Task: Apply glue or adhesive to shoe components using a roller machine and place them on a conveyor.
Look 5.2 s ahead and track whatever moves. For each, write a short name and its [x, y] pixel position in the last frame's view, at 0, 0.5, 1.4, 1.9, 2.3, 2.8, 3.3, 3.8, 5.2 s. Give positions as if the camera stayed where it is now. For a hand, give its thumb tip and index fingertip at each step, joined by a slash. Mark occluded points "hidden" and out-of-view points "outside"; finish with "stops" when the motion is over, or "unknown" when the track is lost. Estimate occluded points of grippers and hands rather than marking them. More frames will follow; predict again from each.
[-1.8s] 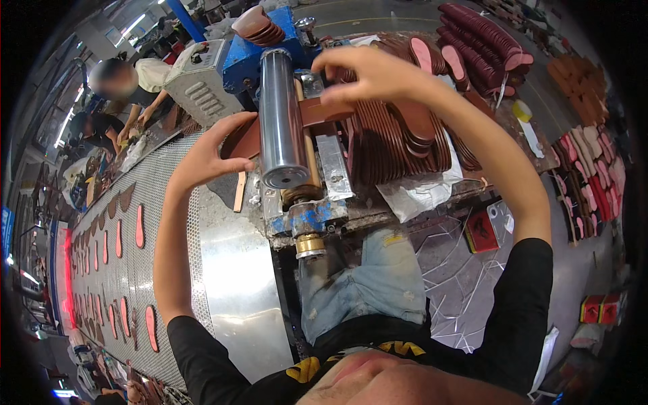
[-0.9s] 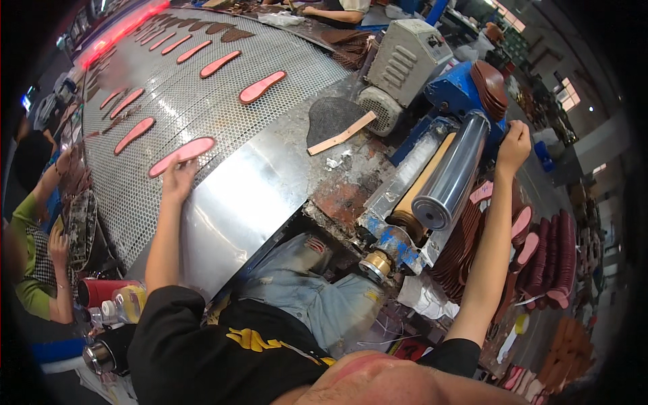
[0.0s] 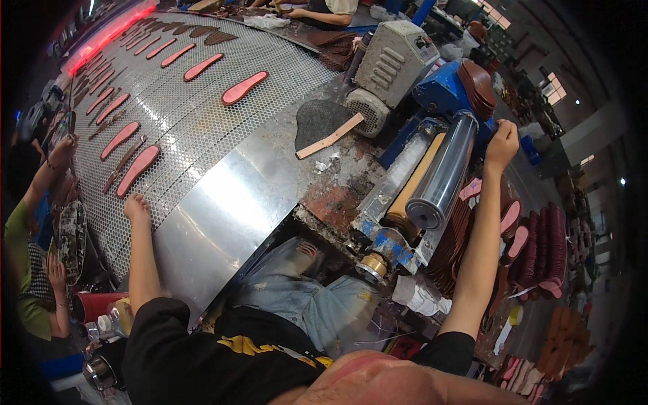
brown insole with pink underside: hidden [479, 86] [520, 109] [455, 191] [382, 137] [245, 122] [256, 113] [266, 99] [258, 91]
left hand: [133, 196]/[136, 193] [283, 168]/[285, 167] [280, 180]/[289, 171] [379, 169]/[403, 129] [342, 147]/[376, 111] [230, 110]/[242, 126] [241, 103]/[242, 114] [251, 104]/[251, 105] [299, 147]/[287, 149]
right hand: [507, 120]/[500, 121] [508, 126]/[500, 125] [560, 138]/[557, 132] [501, 203]/[494, 202] [510, 127]/[509, 128] [509, 124]/[502, 126] [510, 124]/[510, 124] [515, 125]/[509, 128] [468, 244]/[485, 251]

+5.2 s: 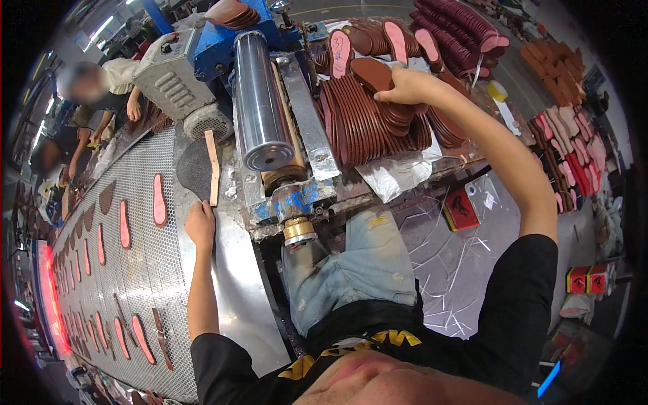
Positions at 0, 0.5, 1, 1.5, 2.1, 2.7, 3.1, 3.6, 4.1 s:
brown insole with pink underside: [379, 81] [373, 47] [287, 97] [192, 212] [175, 338] [174, 345] [170, 342] [151, 339] [151, 339]
brown insole with pink underside: hidden hidden hidden hidden hidden hidden hidden [236, 9] outside
left hand: [206, 201]/[203, 212] [192, 199]/[198, 208] [227, 155]/[221, 101] [231, 231]/[222, 201] [177, 332]/[178, 324] [176, 339]/[177, 334] [173, 335]/[175, 331] [191, 260]/[187, 256] [217, 239]/[215, 229]
right hand: [379, 98]/[399, 84] [426, 64]/[415, 44] [315, 33]/[311, 28] outside/[284, 1] outside outside outside outside outside

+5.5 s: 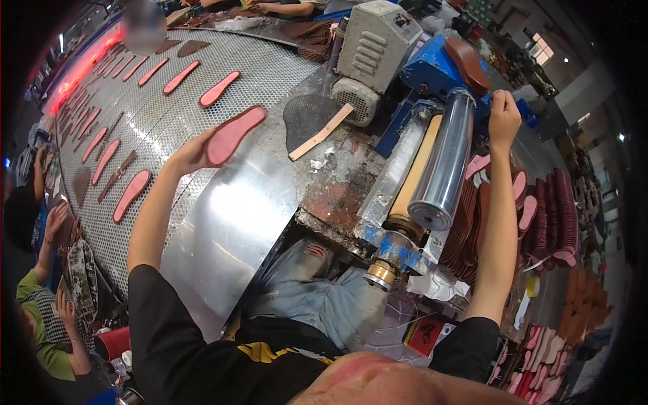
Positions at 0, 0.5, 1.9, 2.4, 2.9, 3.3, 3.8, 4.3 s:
brown insole with pink underside: [234, 135] [240, 119] [248, 101] stops
brown insole with pink underside: hidden hidden [486, 212] [482, 207] [442, 163] [285, 162] [157, 211] [145, 214]
left hand: [215, 126]/[229, 134] [221, 112]/[226, 120] [275, 148]/[275, 146] [317, 130]/[325, 120] [360, 165]/[390, 115] [276, 185]/[283, 153] [155, 206]/[162, 198] [182, 193]/[186, 194]
right hand: [501, 91]/[496, 96] [503, 94]/[498, 98] [480, 232]/[496, 228] [505, 246]/[515, 215] [515, 137]/[517, 130] [508, 97]/[501, 94] [507, 96]/[498, 95] [500, 93]/[492, 90]

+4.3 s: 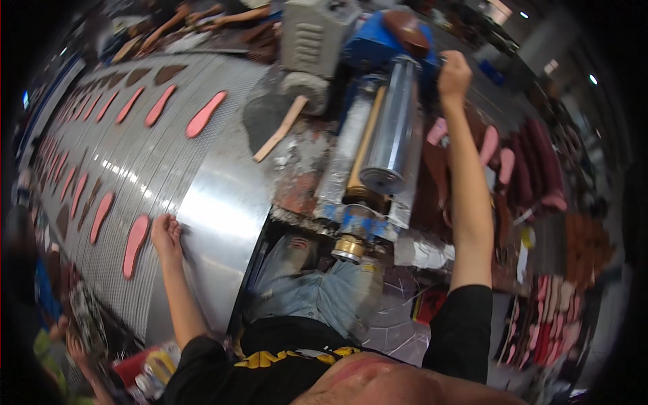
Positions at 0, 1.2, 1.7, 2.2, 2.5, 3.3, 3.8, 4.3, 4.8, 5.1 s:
brown insole with pink underside: [406, 29] [424, 18] [458, 160] [320, 113] [229, 116] [220, 119] [227, 115] stops
left hand: [163, 214]/[167, 213] [246, 181]/[252, 179] [303, 132]/[308, 99] [279, 132]/[304, 94] [209, 144]/[217, 135] [210, 124]/[209, 131] [218, 126]/[211, 123] [218, 126]/[207, 121] [233, 125]/[226, 127] [236, 128]/[229, 132]
right hand: [451, 52]/[443, 52] [443, 33]/[452, 22] [489, 198]/[493, 171] [463, 68]/[465, 62] [453, 55]/[447, 56] [459, 51]/[454, 58] [460, 52]/[455, 58] [454, 51]/[450, 58] [445, 176]/[463, 175] [473, 187]/[484, 187]

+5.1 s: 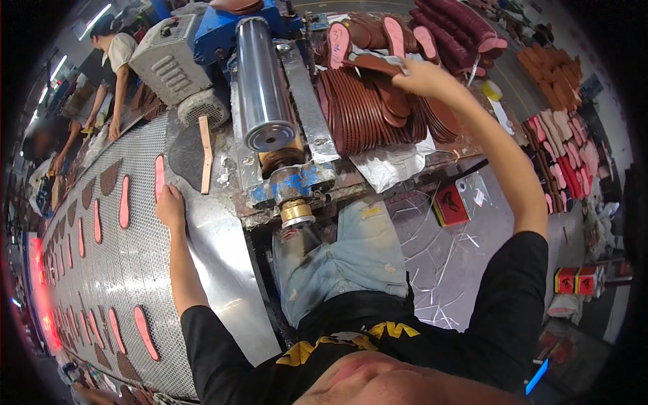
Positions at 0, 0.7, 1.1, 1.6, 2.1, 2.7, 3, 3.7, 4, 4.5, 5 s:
brown insole with pink underside: [160, 177] [157, 180] [157, 180] [157, 180] [157, 180] [146, 200] [147, 196] [124, 204] stops
brown insole with pink underside: [375, 66] [272, 89] [201, 138] [172, 273] [158, 324] [150, 326] [150, 326] [150, 326] [147, 316] [156, 316] [144, 326]
left hand: [172, 184]/[169, 191] [240, 144]/[231, 91] [218, 174]/[203, 142] [176, 269]/[177, 258] [163, 299]/[166, 292] [157, 205]/[160, 208] [149, 210]/[152, 214] [136, 259]/[129, 265] [145, 308]/[143, 313] [152, 318]/[152, 325] [130, 292]/[132, 302]
right hand: [395, 78]/[407, 71] [328, 68]/[335, 49] outside outside outside outside outside outside outside outside outside

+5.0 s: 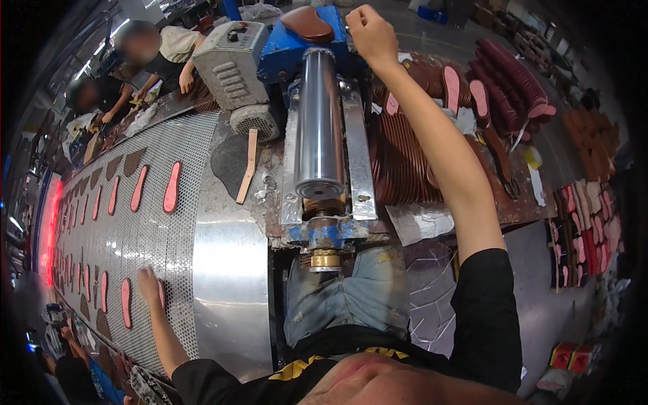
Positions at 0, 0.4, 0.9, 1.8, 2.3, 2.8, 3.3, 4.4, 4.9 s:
brown insole with pink underside: [307, 23] [303, 20] [421, 77] [258, 152] [181, 234] [201, 181] [203, 203] [203, 179] [204, 174]
left hand: [148, 265]/[147, 273] [243, 216]/[240, 229] [230, 208]/[231, 224] [237, 203]/[237, 144] [160, 239]/[174, 241] [188, 182]/[194, 185] [199, 193]/[202, 193] [197, 198]/[197, 198] [188, 193]/[190, 193]
right hand: [346, 10]/[352, 16] [309, 28]/[321, 13] [480, 119]/[472, 95] [362, 18]/[362, 21] [357, 19]/[354, 23] [357, 19]/[353, 23] [359, 19]/[356, 21] [360, 20]/[356, 21] [358, 20]/[359, 27]

